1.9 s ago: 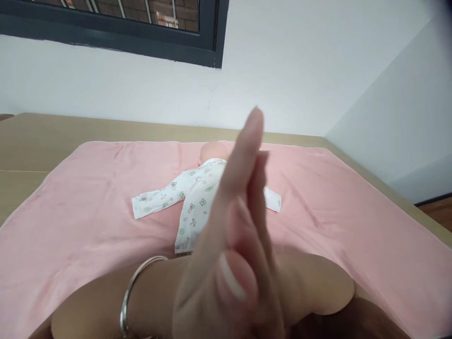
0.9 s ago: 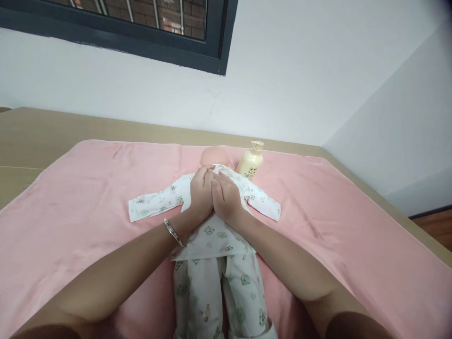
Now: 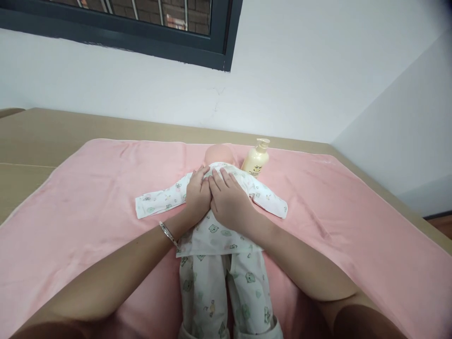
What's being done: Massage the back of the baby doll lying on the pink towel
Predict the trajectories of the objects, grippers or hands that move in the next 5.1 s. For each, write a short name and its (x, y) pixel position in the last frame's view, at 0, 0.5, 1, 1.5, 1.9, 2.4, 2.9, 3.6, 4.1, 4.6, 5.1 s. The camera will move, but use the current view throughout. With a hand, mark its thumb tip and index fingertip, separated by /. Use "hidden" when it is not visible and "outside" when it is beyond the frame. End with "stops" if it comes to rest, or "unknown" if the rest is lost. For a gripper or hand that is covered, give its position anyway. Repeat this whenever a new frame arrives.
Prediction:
left hand: (206, 179)/(211, 168) (204, 174)/(213, 169) (208, 177)/(213, 170) (208, 180)/(213, 170) (207, 180)/(213, 171) (215, 178)/(210, 167) (220, 184)/(217, 171) (216, 180)/(216, 177) (216, 183)/(218, 178) (214, 177)/(214, 172) (214, 177)/(215, 174)
right hand: (211, 196)/(208, 177) (213, 192)/(217, 173) (215, 185)/(218, 169) (217, 181)/(220, 167) (213, 196)/(209, 177) (223, 180)/(222, 167) (225, 174)/(227, 164) (224, 176)/(226, 168) (222, 179)/(224, 168) (221, 183)/(223, 170) (221, 183)/(223, 169)

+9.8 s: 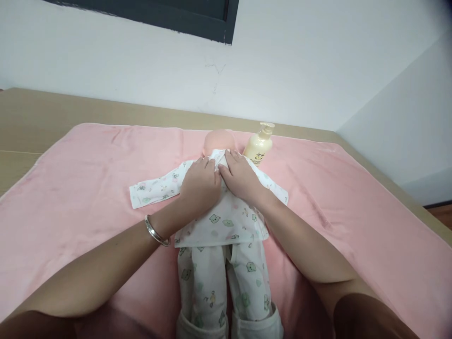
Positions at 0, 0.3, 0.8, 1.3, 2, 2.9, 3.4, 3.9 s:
left hand: (215, 170)/(216, 168) (213, 164)/(214, 169) (212, 168)/(213, 170) (215, 169)/(216, 166) (211, 169)/(214, 157) (210, 169)/(213, 158) (210, 169)/(213, 158) (227, 143)/(230, 138)
right hand: (221, 165)/(225, 152) (219, 172)/(222, 157) (220, 168)/(224, 155) (222, 166)/(225, 155) (225, 163)/(220, 146) (219, 171)/(214, 159) (223, 168)/(215, 154) (260, 136)/(265, 111)

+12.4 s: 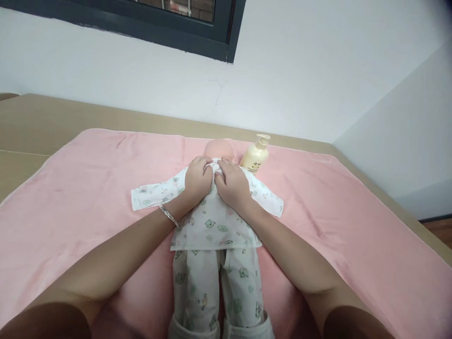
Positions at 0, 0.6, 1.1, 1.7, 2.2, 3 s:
right hand: (218, 172)/(216, 161) (216, 173)/(220, 160) (211, 182)/(211, 167) (215, 179)/(208, 169) (218, 174)/(216, 163) (218, 174)/(217, 162)

